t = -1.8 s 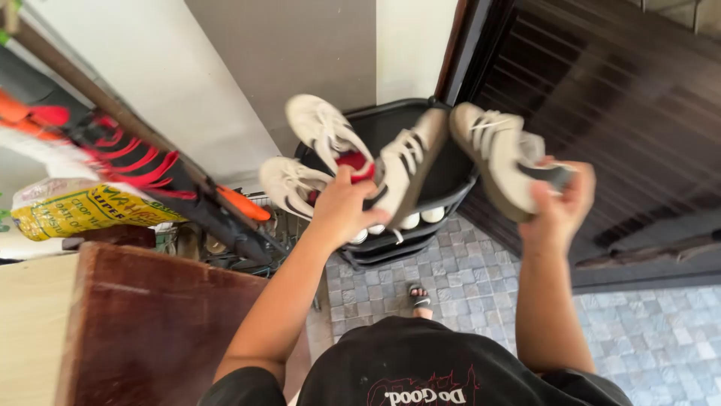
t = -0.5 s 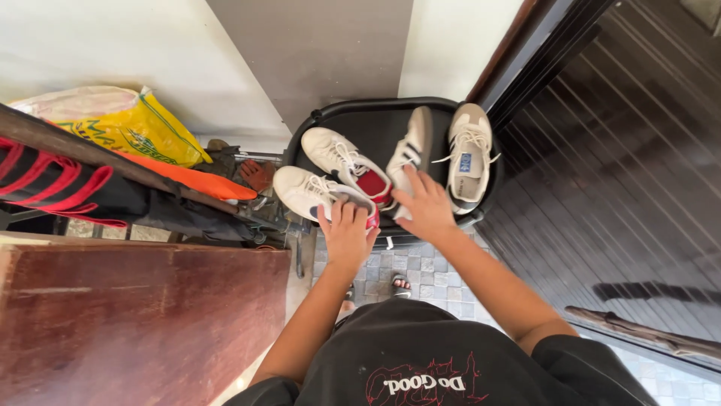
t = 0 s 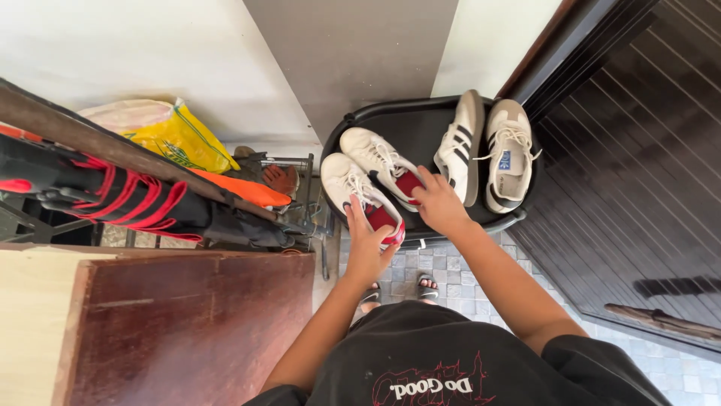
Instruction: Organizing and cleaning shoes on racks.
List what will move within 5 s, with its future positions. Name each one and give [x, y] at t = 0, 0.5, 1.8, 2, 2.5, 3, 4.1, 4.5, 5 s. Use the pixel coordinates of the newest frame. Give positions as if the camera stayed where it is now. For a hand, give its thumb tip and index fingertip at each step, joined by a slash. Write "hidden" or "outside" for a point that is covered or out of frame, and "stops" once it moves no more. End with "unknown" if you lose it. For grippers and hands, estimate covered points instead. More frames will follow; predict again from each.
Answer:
white sneaker with red heel: [359, 198] [366, 161] [352, 159] [352, 159] [350, 164] stops
white sneaker with red heel: [383, 166] [405, 160] [389, 162] [389, 162] [392, 168] stops
white three-striped sneaker: [460, 147] [460, 147] [460, 147] [460, 147] [460, 147] [460, 147] [439, 162] stops
white three-striped sneaker: [509, 156] [509, 156] [509, 156] [509, 156] [509, 156] [509, 156] [476, 166] stops
left hand: [397, 245]/[396, 233] [367, 217]/[362, 204] [343, 215]/[311, 200] [351, 221]/[346, 187] [347, 218]/[346, 200] [405, 223]/[402, 197] [457, 215]/[454, 209] [431, 238]/[421, 216] [332, 345]/[321, 328]
right hand: [422, 210]/[412, 191] [399, 213]/[404, 203] [504, 211]/[535, 201] [424, 214]/[425, 191] [388, 225]/[391, 211] [445, 211]/[452, 189] [469, 221]/[477, 208] [462, 238]/[470, 213] [338, 334]/[326, 321]

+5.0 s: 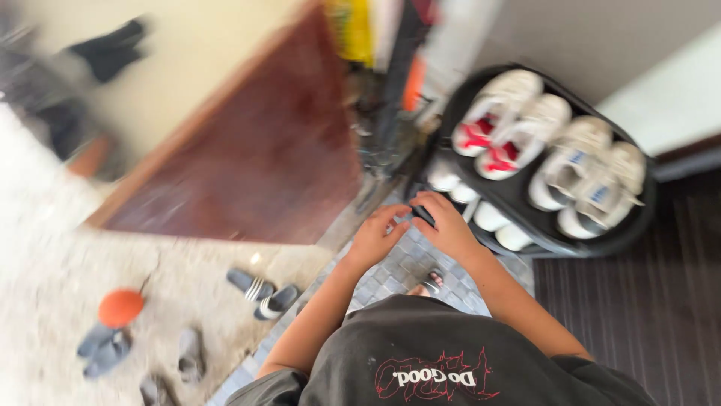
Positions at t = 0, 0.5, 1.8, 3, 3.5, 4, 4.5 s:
cream sneaker with black stripes: hidden hidden hidden outside outside outside [55, 229]
cream sneaker with black stripes: hidden hidden hidden outside [27, 76] [49, 108] [92, 283]
left hand: [406, 226]/[405, 207] [161, 307]/[161, 293] [39, 244]/[49, 236] [12, 136]/outside [15, 92]/outside outside [28, 255]/[31, 240]
right hand: [415, 222]/[415, 204] [189, 308]/[181, 293] [80, 247]/[90, 231] [63, 143]/[83, 126] [66, 90]/[86, 86] [91, 152]/[107, 140] [86, 318]/[96, 314]

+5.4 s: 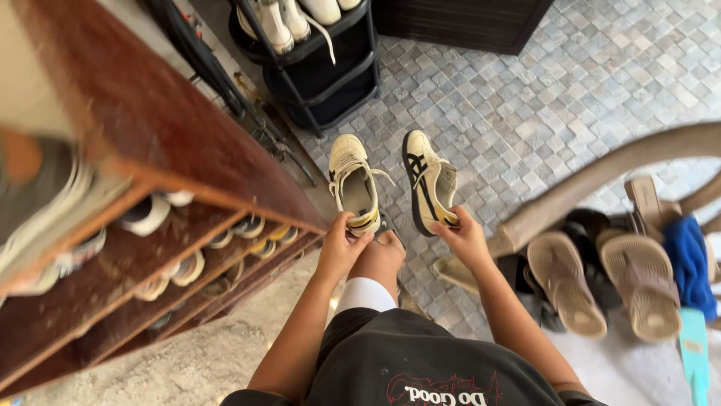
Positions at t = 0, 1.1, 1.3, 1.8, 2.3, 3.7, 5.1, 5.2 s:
cream sneaker with black stripes: [354, 184] [359, 54] [347, 54] [335, 56] [337, 54] hidden hidden hidden
cream sneaker with black stripes: [429, 180] [384, 24] [370, 24] hidden hidden hidden hidden hidden
left hand: [372, 233]/[358, 217] [375, 81]/[364, 76] [362, 80]/[353, 77] [339, 71]/[330, 63] [341, 64]/[333, 55] [337, 114]/[332, 111] outside outside
right hand: [434, 225]/[443, 218] [394, 62]/[399, 50] [378, 62]/[381, 50] [353, 59]/[351, 47] unknown

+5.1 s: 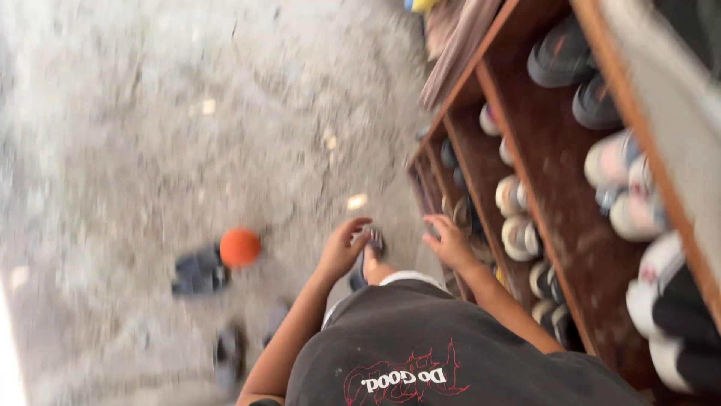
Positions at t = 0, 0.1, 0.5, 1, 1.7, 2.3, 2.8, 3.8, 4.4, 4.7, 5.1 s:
black sneaker with white laces: [560, 54] [560, 54] [560, 54] [560, 54] [560, 54] [560, 54] [560, 54] [568, 72] [427, 246] [436, 372] outside
black sneaker with white laces: [597, 104] [597, 104] [597, 104] [597, 104] [597, 104] [597, 104] [597, 104] [592, 109] [435, 307] outside outside
left hand: [371, 234]/[370, 219] [382, 197]/[383, 183] [420, 143]/[428, 135] [385, 175]/[399, 176] [307, 304]/[324, 303] [307, 314]/[325, 313] [409, 251]/[428, 245] [546, 73]/[583, 49] [385, 249]/[395, 238] [414, 361]/[430, 350] outside
right hand: [426, 237]/[426, 217] [425, 207]/[426, 189] [438, 172]/[448, 161] [407, 214]/[428, 214] [324, 318]/[343, 324] [328, 331]/[345, 337] [430, 281]/[451, 282] [596, 113]/[620, 111] [399, 325]/[421, 331] outside outside

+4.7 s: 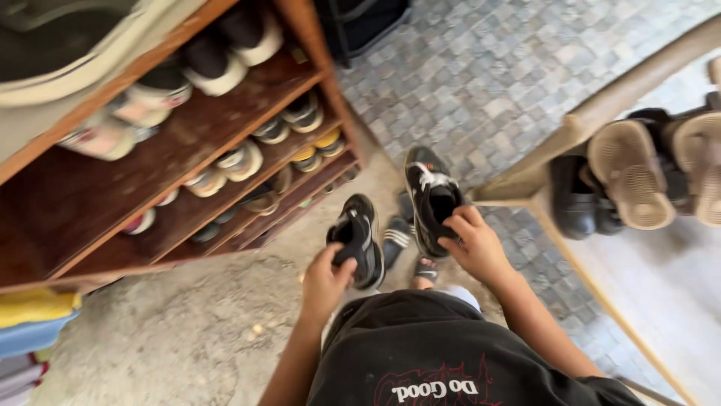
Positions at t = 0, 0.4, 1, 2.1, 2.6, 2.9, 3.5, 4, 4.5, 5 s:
black sneaker with white laces: [357, 239] [424, 98] outside outside outside outside stops
black sneaker with white laces: [433, 198] [507, 86] outside outside outside stops
left hand: [354, 262]/[343, 246] [426, 139]/[420, 114] [396, 16]/outside outside outside outside outside [377, 202]/[360, 211] [239, 295]/[224, 300] [64, 306]/[54, 295]
right hand: [441, 242]/[446, 224] [517, 138]/[523, 121] [458, 0]/outside outside outside outside outside [363, 155]/[349, 164] [234, 245]/[222, 250] [120, 274]/[109, 272]

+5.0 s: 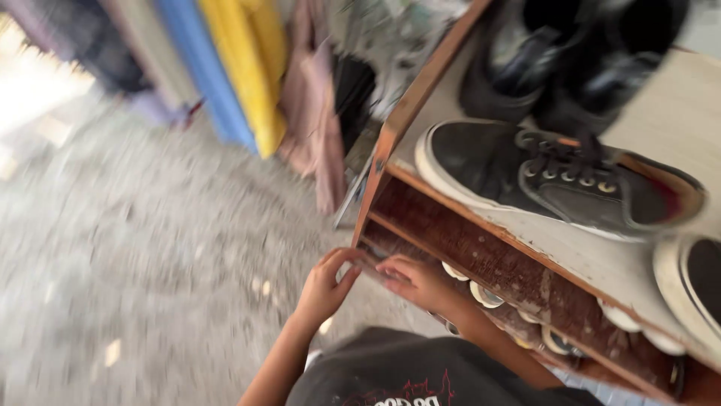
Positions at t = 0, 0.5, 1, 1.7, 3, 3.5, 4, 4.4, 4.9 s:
black leather shoe: [518, 56] [518, 56] [539, 9] outside outside outside outside outside outside
black leather shoe: [614, 62] [614, 62] [622, 34] outside outside outside outside outside outside
left hand: [358, 269]/[361, 252] [415, 175]/[427, 154] [512, 87]/[531, 26] [574, 324]/[620, 241] outside outside outside outside outside
right hand: [386, 285]/[379, 269] [536, 218]/[545, 208] [591, 93]/[622, 63] outside outside outside outside outside outside

